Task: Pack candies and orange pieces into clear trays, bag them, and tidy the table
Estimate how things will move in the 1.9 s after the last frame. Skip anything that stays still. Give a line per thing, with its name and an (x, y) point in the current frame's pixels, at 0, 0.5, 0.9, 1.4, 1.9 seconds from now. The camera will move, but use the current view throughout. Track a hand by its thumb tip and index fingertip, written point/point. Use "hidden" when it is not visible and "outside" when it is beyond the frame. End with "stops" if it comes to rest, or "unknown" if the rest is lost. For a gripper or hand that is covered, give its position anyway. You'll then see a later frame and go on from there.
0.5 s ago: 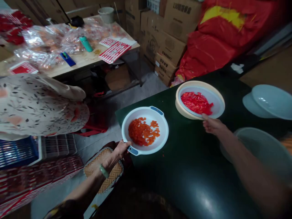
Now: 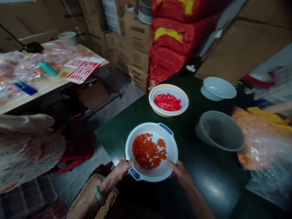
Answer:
white blue-handled basin of orange pieces: (151, 151) (185, 140) (188, 141) stops
small handful of orange pieces: hidden (151, 143) (156, 164) (177, 207) outside
left hand: (135, 163)/(131, 161) (155, 133)/(155, 139) (162, 149)/(161, 157) outside (179, 196)/(177, 184)
right hand: (166, 160)/(166, 161) (186, 157)/(187, 157) (189, 173)/(183, 171) outside outside

